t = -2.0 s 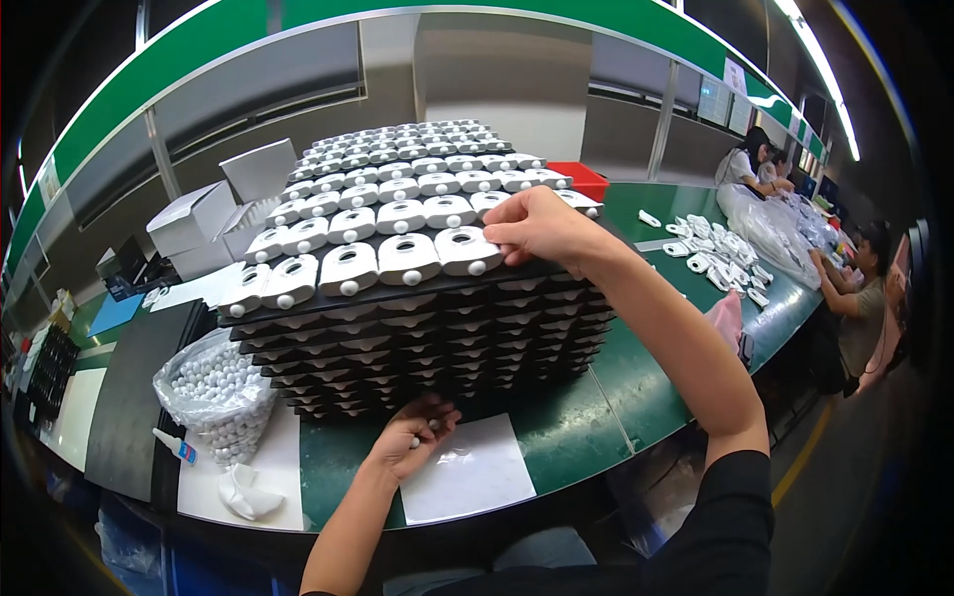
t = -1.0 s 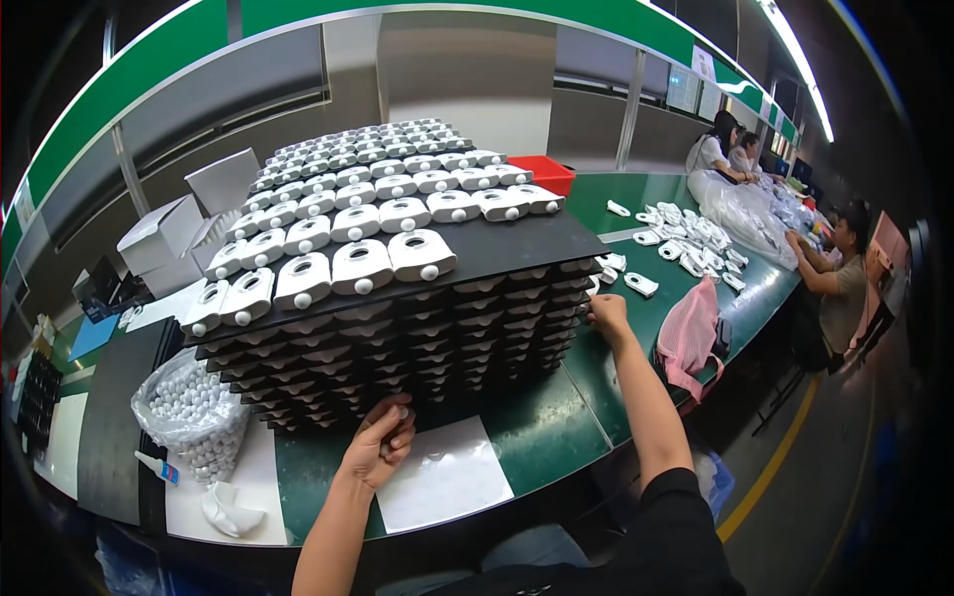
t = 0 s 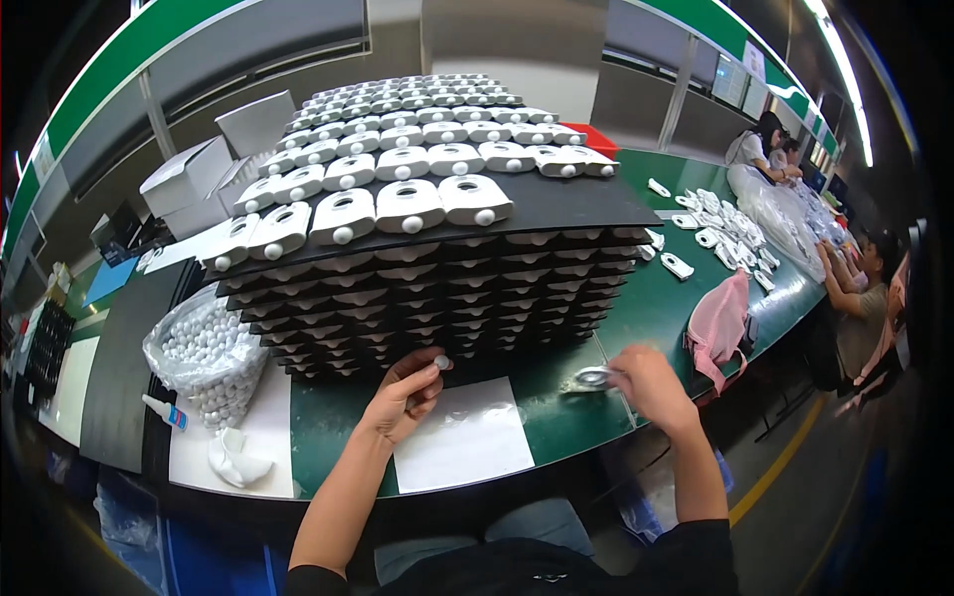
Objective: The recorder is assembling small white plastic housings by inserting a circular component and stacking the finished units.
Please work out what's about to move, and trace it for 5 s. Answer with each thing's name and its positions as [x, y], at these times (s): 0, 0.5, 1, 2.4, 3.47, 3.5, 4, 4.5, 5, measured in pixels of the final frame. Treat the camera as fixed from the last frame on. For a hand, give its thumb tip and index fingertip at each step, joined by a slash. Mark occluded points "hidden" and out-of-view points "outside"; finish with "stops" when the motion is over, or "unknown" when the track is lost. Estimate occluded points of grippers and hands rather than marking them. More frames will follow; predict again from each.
white plastic housing: [590, 380] [471, 397] [470, 402] [485, 388] [535, 196] stops
white plastic housing: hidden hidden hidden hidden hidden hidden hidden [662, 259] [524, 391]
small white round cap: [443, 362] [434, 359] [437, 356] [455, 409] [551, 213] stops
left hand: [434, 369]/[439, 355] [432, 370]/[430, 357] [435, 365]/[442, 347] [476, 431]/[467, 410] [424, 383]/[432, 362] [426, 384]/[433, 362] [430, 364]/[438, 373] [440, 371]/[451, 364] [433, 361]/[442, 359]
right hand: [614, 381]/[613, 368] [491, 401]/[490, 395] [493, 404]/[492, 396] [496, 394]/[489, 386] [648, 134]/[642, 135] [654, 146]/[649, 145] [621, 262]/[618, 260] [675, 274]/[672, 270] [539, 398]/[535, 390]

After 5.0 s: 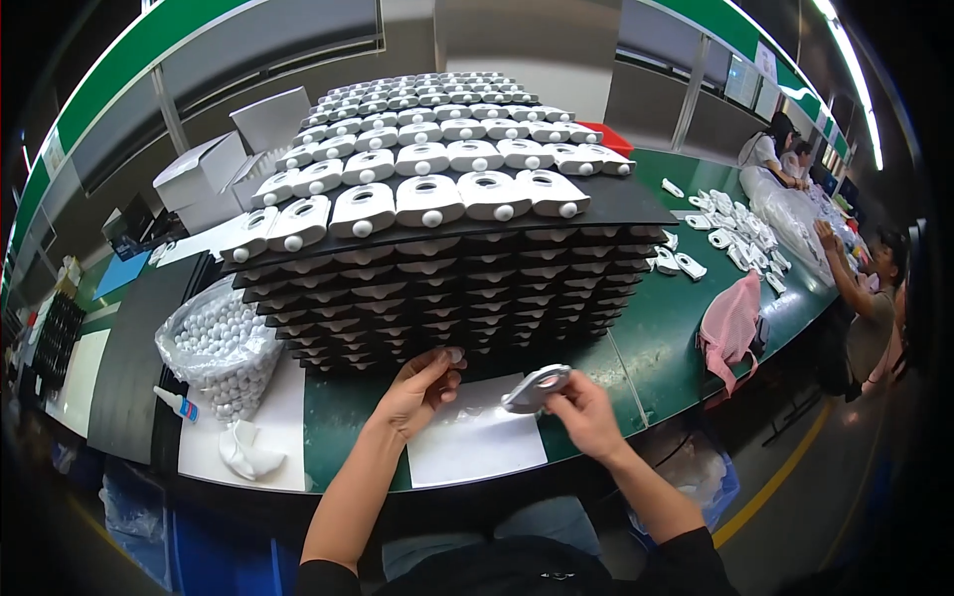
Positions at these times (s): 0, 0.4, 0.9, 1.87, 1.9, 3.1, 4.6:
white plastic housing: [537, 389] [483, 398] [485, 400] [524, 370] [524, 369] [614, 193] [604, 193]
small white round cap: [453, 355] [461, 361] [459, 357] [487, 384] [487, 384] [634, 211] [617, 210]
left hand: [447, 358]/[456, 357] [455, 366]/[460, 355] [452, 360]/[463, 355] [485, 393]/[489, 381] [484, 393]/[488, 381] [217, 335]/[219, 320] [226, 343]/[219, 342]
right hand: [552, 396]/[548, 388] [502, 402]/[502, 396] [505, 404]/[501, 395] [526, 375]/[518, 369] [526, 376]/[518, 368] [625, 182]/[619, 186] [617, 314]/[622, 307]

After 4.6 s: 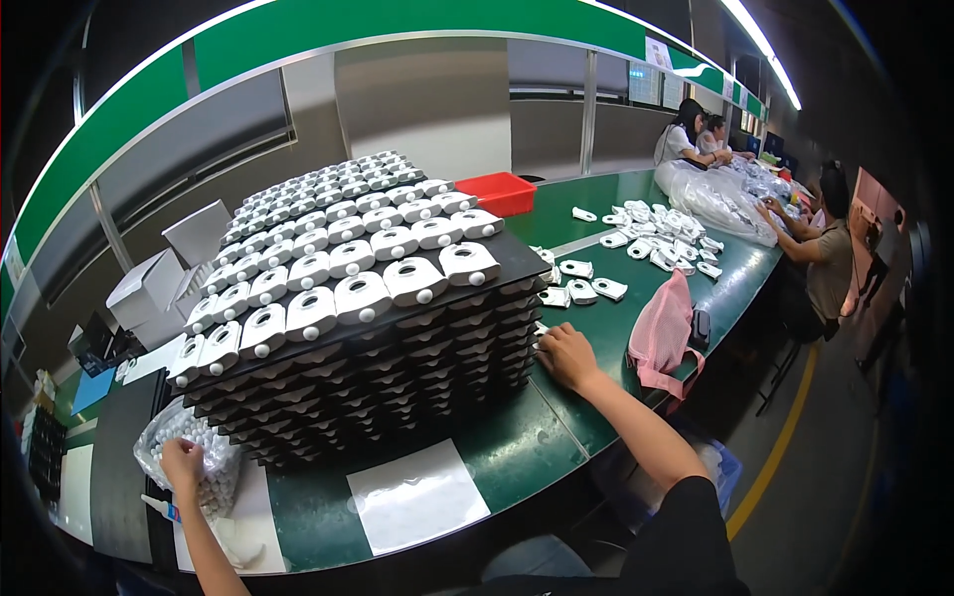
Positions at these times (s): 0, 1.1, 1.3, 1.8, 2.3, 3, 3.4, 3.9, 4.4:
white plastic housing: [540, 337] [492, 417] [440, 449] [424, 463] [429, 460] [452, 428] [452, 430] [444, 435] [433, 434]
small white round cap: hidden [395, 432] [390, 435] [387, 435] [388, 433] [415, 449] [420, 452] [422, 458] [406, 456]
left hand: [196, 450]/[190, 450] [395, 440]/[394, 423] [389, 443]/[388, 427] [387, 445]/[386, 425] [388, 442]/[393, 429] [415, 457]/[416, 442] [421, 466]/[419, 448] [427, 470]/[421, 452] [425, 478]/[412, 442]
right hand: [542, 357]/[546, 349] [507, 420]/[507, 418] [458, 454]/[452, 448] [443, 464]/[442, 459] [444, 460]/[438, 453] [456, 434]/[443, 429] [457, 435]/[445, 430] [454, 437]/[444, 432] [461, 432]/[450, 419]

